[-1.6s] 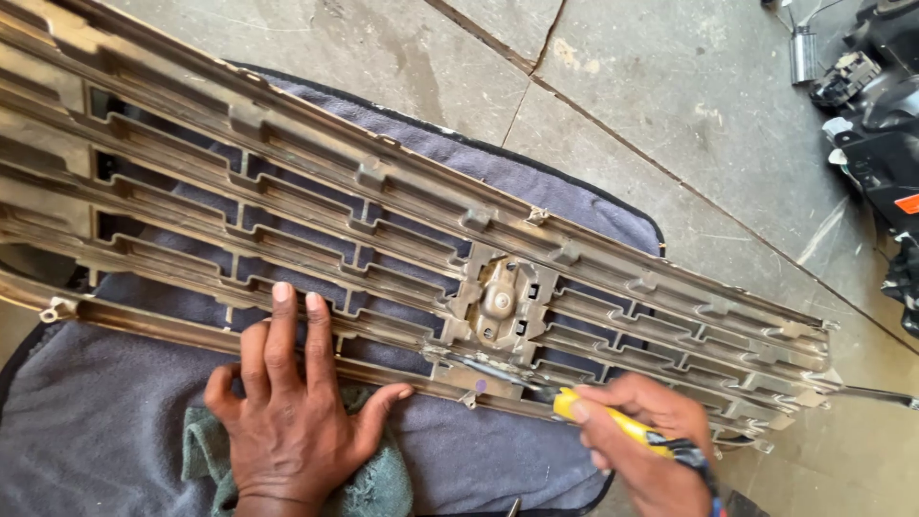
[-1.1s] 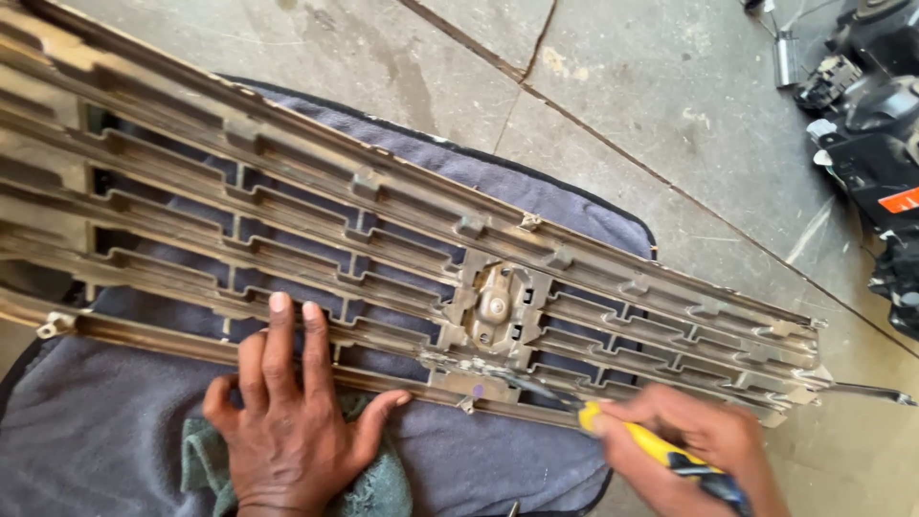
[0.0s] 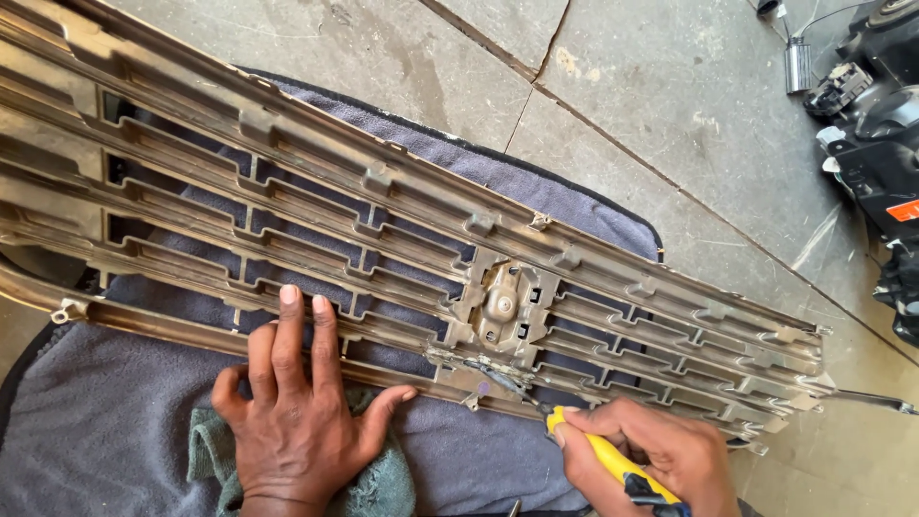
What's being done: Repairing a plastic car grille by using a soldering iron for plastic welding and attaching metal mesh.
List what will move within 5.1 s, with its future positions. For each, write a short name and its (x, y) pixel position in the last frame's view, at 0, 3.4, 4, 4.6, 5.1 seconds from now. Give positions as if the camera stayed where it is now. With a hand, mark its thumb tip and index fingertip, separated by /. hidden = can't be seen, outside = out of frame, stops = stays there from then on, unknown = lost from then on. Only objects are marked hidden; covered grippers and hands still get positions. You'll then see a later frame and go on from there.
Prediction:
yellow soldering iron: (586, 438) outside stops
green cloth rag: (373, 477) (353, 504) (508, 513) (473, 437) (474, 450)
left hand: (408, 386)/(316, 304) outside/(368, 514) (461, 449)/(458, 399) (456, 391)/(431, 312) (455, 384)/(419, 305)

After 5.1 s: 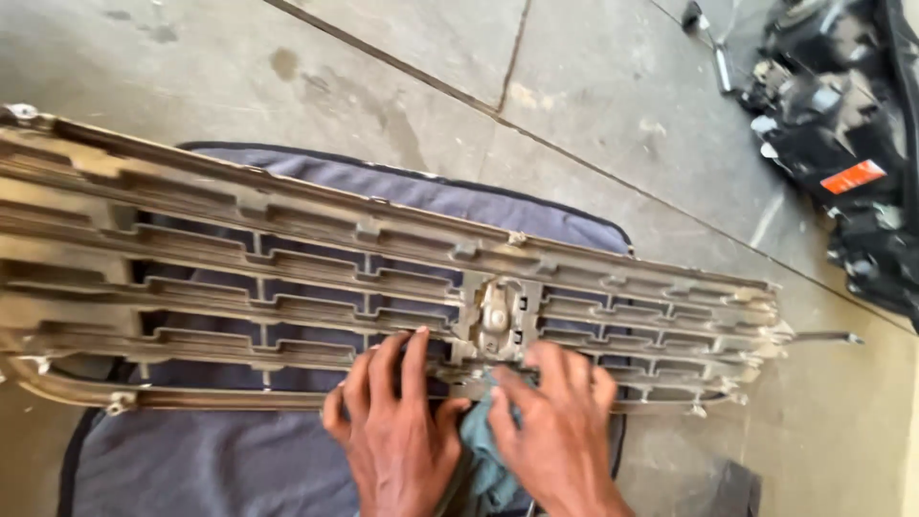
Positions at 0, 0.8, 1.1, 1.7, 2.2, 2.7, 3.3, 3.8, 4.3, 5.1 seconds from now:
chrome plastic car grille: (495, 309) (502, 306) (497, 298) (561, 322) (561, 322) (532, 310) (536, 305) (549, 309) (566, 323) (598, 361)
green cloth rag: (485, 448) (492, 455) (503, 423) hidden hidden hidden outside stops
right hand: (493, 390)/(494, 360) (507, 400)/(511, 374) (476, 465)/(503, 403) unknown

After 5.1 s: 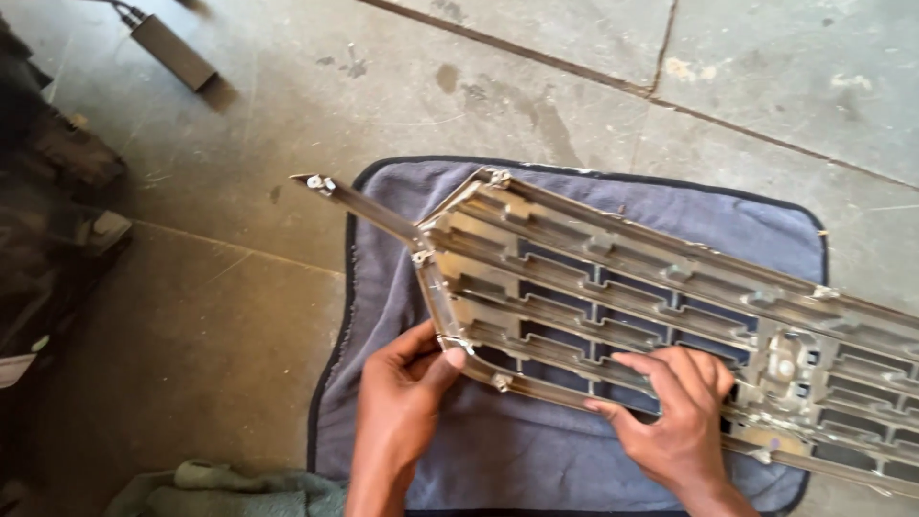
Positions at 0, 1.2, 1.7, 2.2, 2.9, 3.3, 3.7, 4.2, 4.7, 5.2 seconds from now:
chrome plastic car grille: (783, 362) (790, 376) (797, 375) (790, 369) (797, 368) (800, 367) (798, 365) (796, 372) stops
left hand: (454, 349)/(459, 319) (452, 347)/(458, 318) (443, 343)/(457, 339) (431, 338)/(446, 307) (444, 351)/(460, 315) (444, 356)/(458, 315) (459, 363)/(466, 324) (450, 362)/(458, 330) (452, 364)/(451, 322) (448, 364)/(439, 305)
right hand: (587, 409)/(617, 361) (582, 416)/(612, 365) (587, 446)/(608, 400) (589, 428)/(605, 410) (594, 434)/(621, 415) (596, 430)/(616, 416) (575, 421)/(604, 398) (491, 394)/(514, 320) (474, 397)/(518, 318) (477, 402)/(517, 319)

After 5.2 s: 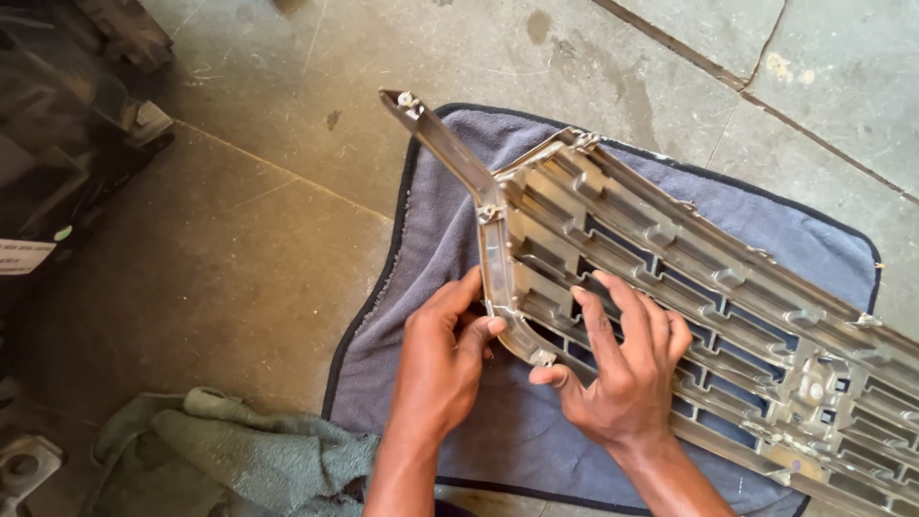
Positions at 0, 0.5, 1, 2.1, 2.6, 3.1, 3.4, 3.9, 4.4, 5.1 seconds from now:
chrome plastic car grille: (811, 385) (798, 384) (805, 383) (806, 333) (832, 289) (851, 318) (823, 339) (674, 368) (754, 424) (770, 426)
left hand: (498, 326)/(496, 263) (503, 335)/(506, 278) (502, 335)/(509, 293) (426, 296)/(415, 243) (418, 276)/(404, 221) (412, 299)/(401, 255) (434, 303)/(426, 236) (497, 363)/(464, 312) (700, 303)/(638, 261) (764, 405)/(672, 369)
right hand: (529, 368)/(578, 290) (532, 374)/(582, 293) (533, 375)/(585, 296) (507, 357)/(559, 284) (508, 344)/(549, 271) (512, 366)/(550, 283) (507, 374)/(544, 289) (476, 413)/(467, 383) (503, 396)/(499, 362) (459, 311)/(463, 303)

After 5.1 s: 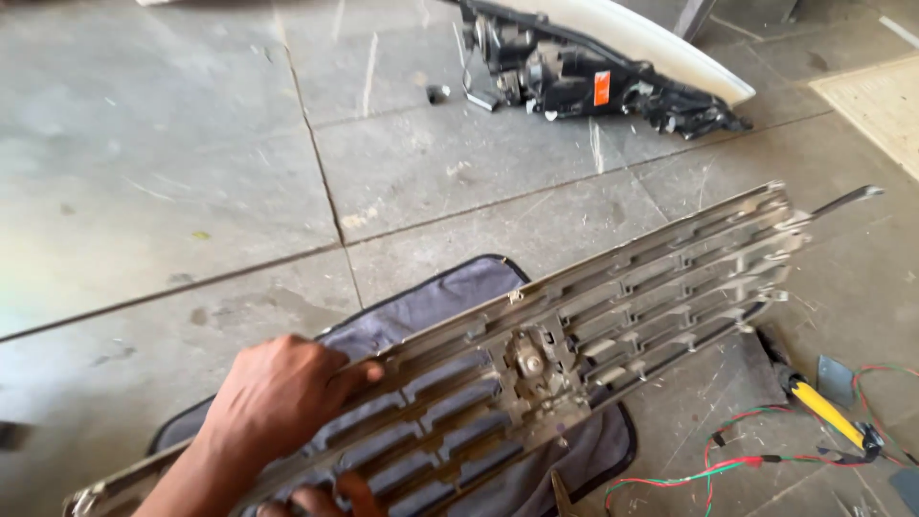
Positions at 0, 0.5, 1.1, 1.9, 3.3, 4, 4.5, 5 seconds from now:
chrome plastic car grille: (530, 356) (495, 272) (194, 313) (127, 418) (291, 310) (298, 362) (283, 363) (285, 357)
left hand: (377, 369)/(320, 399) (283, 467)/(257, 483) outside outside (477, 452)/(475, 417) outside/(477, 438) outside/(467, 450) outside/(470, 451)

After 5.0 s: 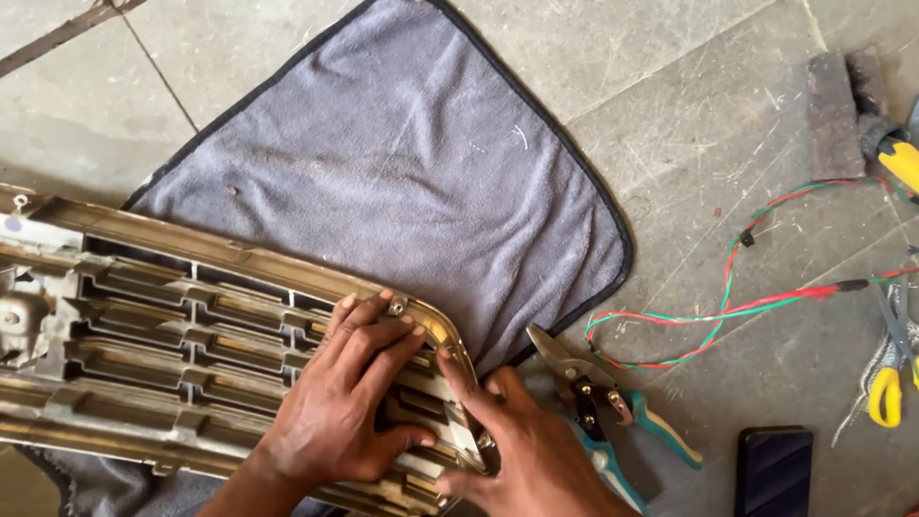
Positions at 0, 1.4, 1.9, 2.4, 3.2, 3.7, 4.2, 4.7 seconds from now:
chrome plastic car grille: (29, 319) (78, 300) (101, 323) (125, 362) (125, 358) (124, 349) (102, 352) (94, 365)
yellow soldering iron: (900, 162) (900, 162) (900, 162) (900, 162) (900, 162) (788, 267) (697, 351) (622, 421)
red and green twisted wire: (722, 314) (722, 314) (722, 314) (722, 314) hidden hidden hidden (752, 332)
left hand: (434, 441)/(418, 327) (414, 438)/(444, 323) (399, 457)/(439, 330) (419, 418)/(431, 302) (413, 418)/(425, 303) (410, 418)/(422, 307) (409, 414)/(416, 307) (413, 421)/(413, 312)
right hand: (441, 499)/(444, 353) (447, 475)/(471, 358) (451, 466)/(452, 363) (761, 370)/(760, 351) unknown

